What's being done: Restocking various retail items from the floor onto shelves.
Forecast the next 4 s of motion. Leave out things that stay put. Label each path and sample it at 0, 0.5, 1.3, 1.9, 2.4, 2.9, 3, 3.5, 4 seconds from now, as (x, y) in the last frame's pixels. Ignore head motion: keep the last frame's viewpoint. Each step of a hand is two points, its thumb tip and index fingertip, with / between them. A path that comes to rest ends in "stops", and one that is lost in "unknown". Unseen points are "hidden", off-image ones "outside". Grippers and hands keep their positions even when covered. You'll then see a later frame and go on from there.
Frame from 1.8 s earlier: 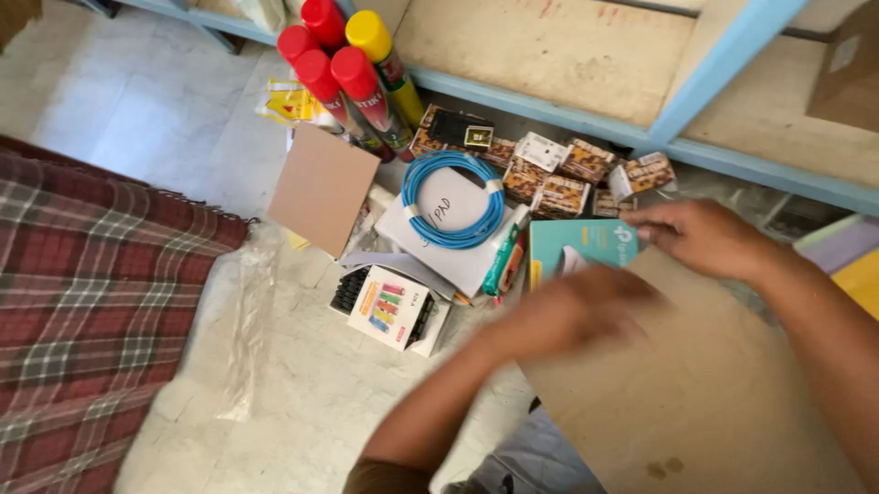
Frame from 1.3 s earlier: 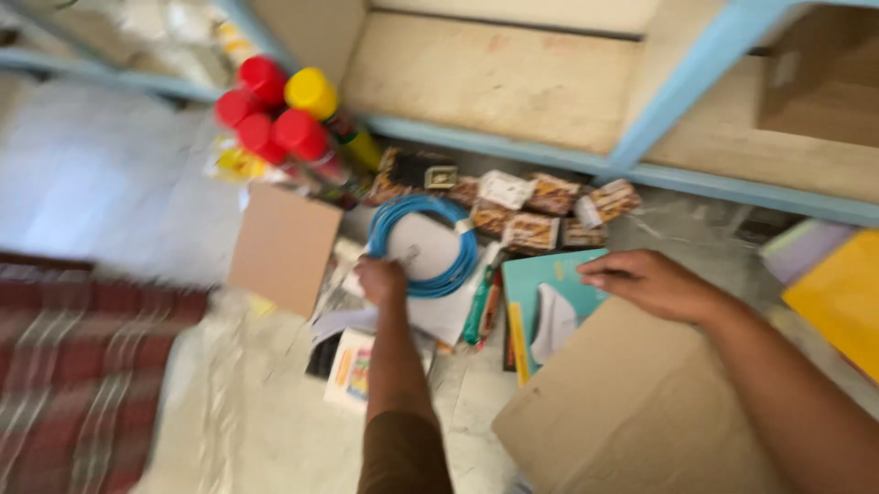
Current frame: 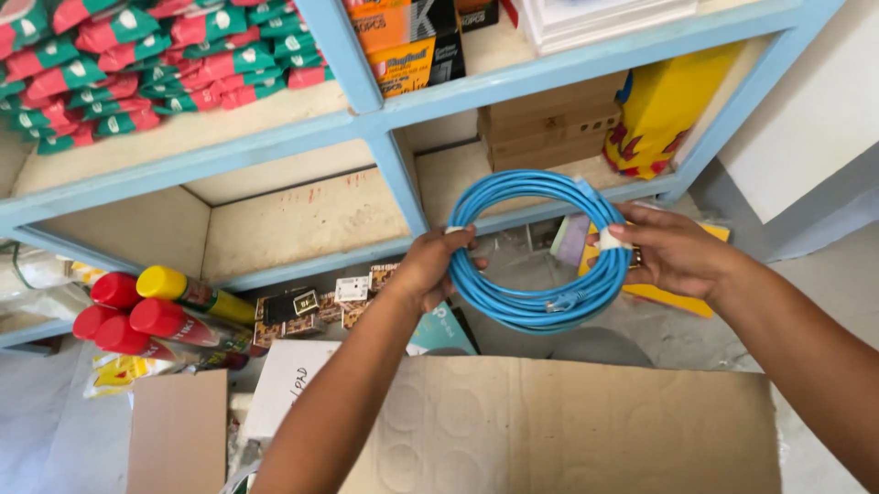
coiled blue cable: (538, 251) (587, 155) (574, 91) hidden hidden hidden hidden hidden hidden
left hand: (466, 228)/(467, 234) (525, 189)/(516, 168) (500, 94)/(507, 91) (513, 97)/(517, 99) (544, 90)/(542, 92) (546, 107)/(538, 107) (523, 119)/(512, 118) (297, 373)/(295, 359) outside
right hand: (618, 227)/(596, 216) (645, 185)/(635, 170) (617, 81)/(613, 74) (599, 50)/(594, 54) (598, 57)/(596, 58) (613, 47)/(608, 51) (614, 68)/(602, 63) (497, 247)/(490, 238) (537, 297)/(529, 281)

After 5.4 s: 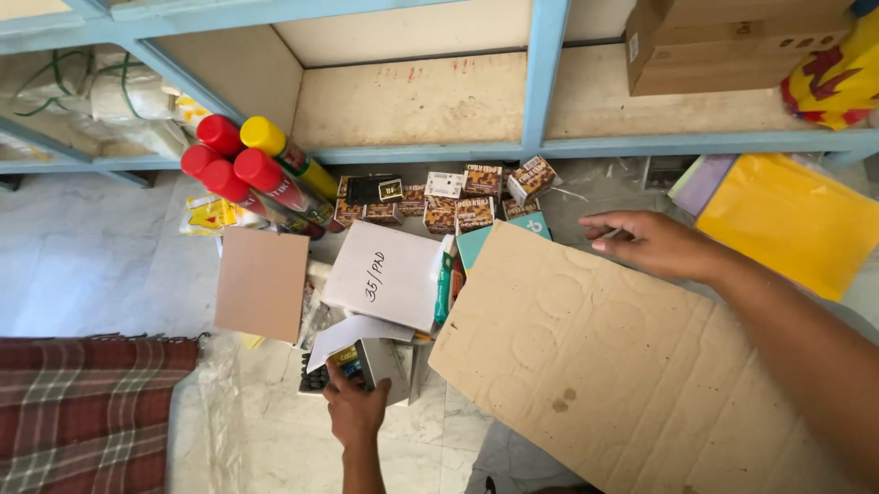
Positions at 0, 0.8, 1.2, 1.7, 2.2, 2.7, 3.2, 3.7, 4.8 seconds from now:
large cardboard sheet: (632, 370) (632, 370) (570, 397) (588, 370) stops
white box of colorful lighters: (364, 364) (358, 374) (339, 367) (339, 367) (339, 367) (339, 367) hidden hidden hidden
teal and yellow TP-Link box: (501, 237) (501, 237) (501, 237) (501, 237) (501, 237) (501, 237) (501, 237) (521, 303) (642, 159)
left hand: (388, 382)/(321, 361) (399, 399)/(321, 385) (320, 406)/(238, 395) (389, 290)/(379, 256) (514, 227)/(514, 211) (479, 253)/(480, 237) (459, 275)/(453, 276) (484, 307)/(479, 317) (639, 179)/(608, 109)
right hand: (597, 247)/(582, 224) (592, 250)/(575, 224) (478, 324)/(463, 317) (574, 177)/(557, 166) (599, 173)/(584, 164) (593, 194)/(578, 182) (583, 267)/(576, 259) (540, 297)/(547, 280) (685, 171)/(648, 180)

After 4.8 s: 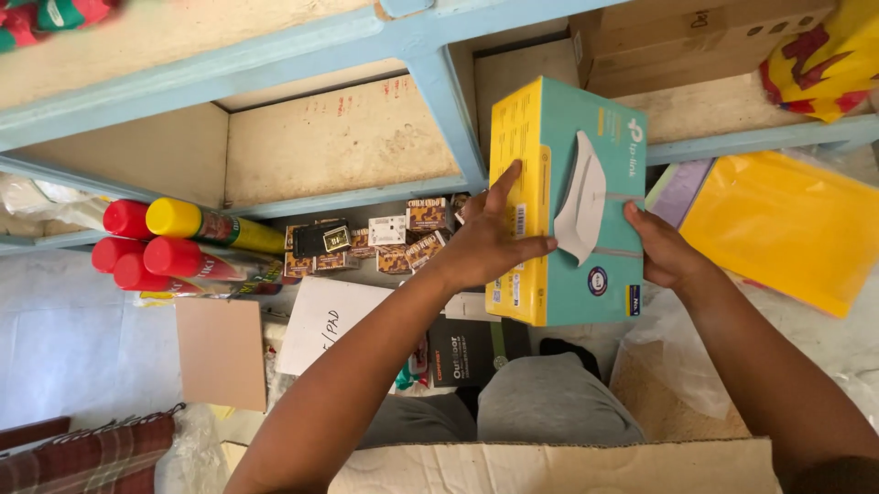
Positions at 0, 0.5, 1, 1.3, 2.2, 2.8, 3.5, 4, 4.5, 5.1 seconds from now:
teal and yellow TP-Link box: (570, 203) (577, 206) (592, 153) (576, 131) (604, 120) (582, 74) (584, 83) (567, 97) (536, 98) (496, 99)
left hand: (552, 249)/(513, 160) (527, 210)/(492, 160) (561, 152)/(508, 131) (588, 150)/(529, 114) (574, 153)/(577, 80) (559, 109)/(535, 37) (588, 73)/(534, 39) (565, 80)/(522, 55) (532, 66)/(519, 26) (557, 68)/(561, 26)
right hand: (629, 204)/(596, 206) (635, 240)/(593, 239) (640, 182)/(606, 184) (620, 178)/(585, 180) (600, 194)/(549, 197) (568, 141)/(536, 140) (629, 279)/(617, 264) (529, 167)/(559, 105) (493, 109)/(508, 92) (510, 74)/(500, 69)

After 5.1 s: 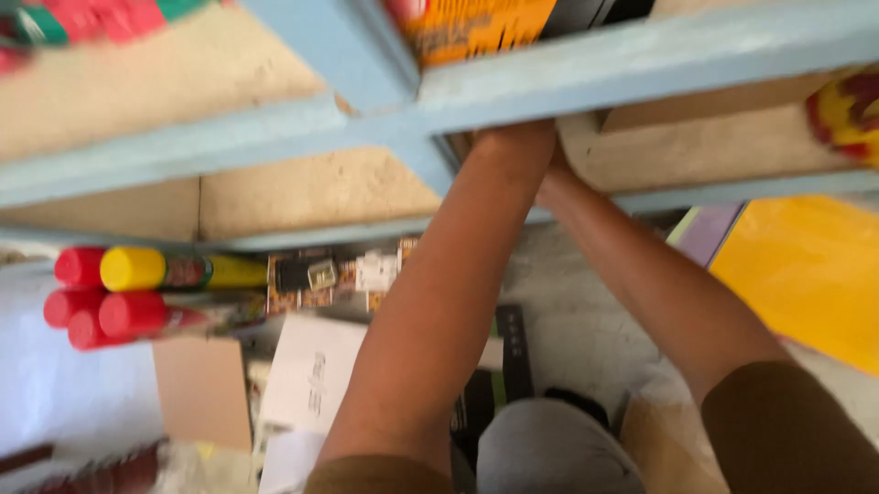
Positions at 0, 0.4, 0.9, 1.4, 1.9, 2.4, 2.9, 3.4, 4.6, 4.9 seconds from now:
teal and yellow TP-Link box: (500, 185) (475, 187) (469, 150) stops
black Comfast box: (489, 396) (489, 396) (485, 381) (490, 387) (493, 402) (513, 348) (565, 234) (562, 184) (563, 118) (568, 114)
left hand: (567, 115)/(571, 64) (537, 220)/(545, 182) (447, 378)/(442, 376) (452, 391)/(419, 371) (448, 415)/(426, 396) (467, 404)/(433, 338) (556, 367)/(489, 300) (603, 298)/(527, 270) (583, 155)/(524, 106) (571, 123)/(533, 90)
right hand: (509, 110)/(497, 100) (532, 186)/(539, 170) (523, 373)/(525, 356) (525, 396)/(532, 351) (532, 400)/(548, 357) (542, 346)/(574, 290) (649, 186)/(619, 130) (574, 119)/(549, 128) (565, 128)/(573, 80) (568, 105)/(571, 72)

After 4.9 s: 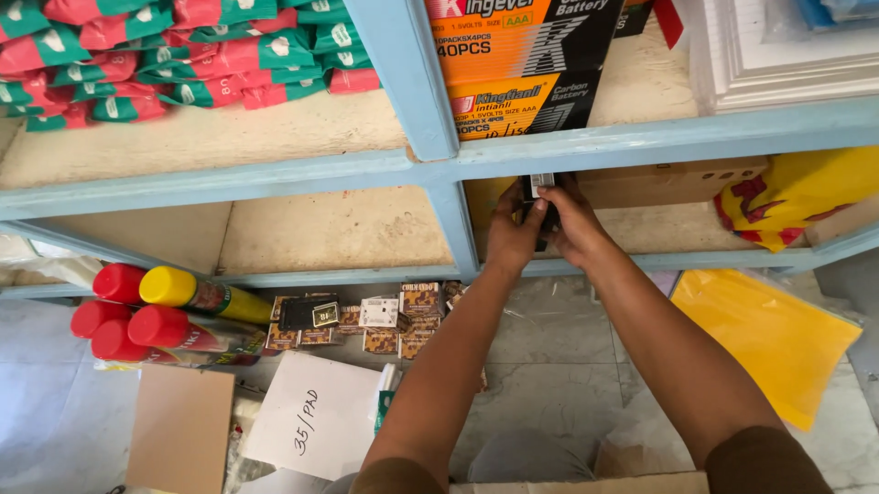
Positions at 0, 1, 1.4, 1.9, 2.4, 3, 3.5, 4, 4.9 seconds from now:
black Comfast box: (543, 196) (525, 228) (520, 226) (520, 226) (520, 226) (520, 226) (520, 226) (520, 226) hidden
pink and green wet wipes pack: (385, 406) (385, 406) (385, 406) (358, 436) (361, 404) (386, 370) (346, 351) (205, 273) (193, 31)
left hand: (544, 202)/(520, 179) (507, 321)/(500, 321) (315, 403)/(312, 403) (384, 441)/(355, 446) (368, 422)/(365, 394) (381, 366)/(369, 317) (346, 390)/(312, 343) (249, 326)/(211, 236) (201, 105)/(177, 46)
right hand: (543, 190)/(545, 170) (549, 194)/(531, 192) (560, 296)/(555, 289) (423, 420)/(415, 408) (443, 404)/(426, 382) (434, 384)/(420, 364) (420, 348)/(407, 314) (310, 306)/(317, 211) (262, 96)/(273, 29)

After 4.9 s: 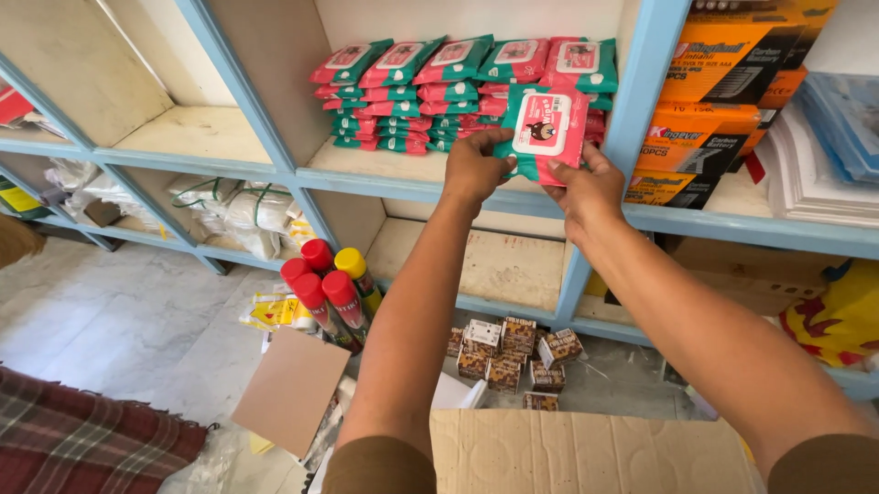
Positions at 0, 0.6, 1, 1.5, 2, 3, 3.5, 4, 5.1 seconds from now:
pink and green wet wipes pack: (544, 132) (567, 80) (568, 66) (576, 60) (584, 53) (579, 48) (584, 47) hidden hidden
left hand: (515, 161)/(512, 135) (533, 112)/(531, 86) (537, 95)/(537, 74) (552, 88)/(547, 67) (562, 77)/(559, 55) (560, 79)/(579, 52) (574, 68)/(573, 61) unknown
right hand: (550, 163)/(562, 138) (569, 109)/(582, 93) (571, 91)/(583, 80) (569, 86)/(586, 72) (581, 78)/(589, 65) (564, 90)/(580, 63) (547, 143)/(543, 113) (550, 269)/(547, 241) (494, 389)/(484, 382)

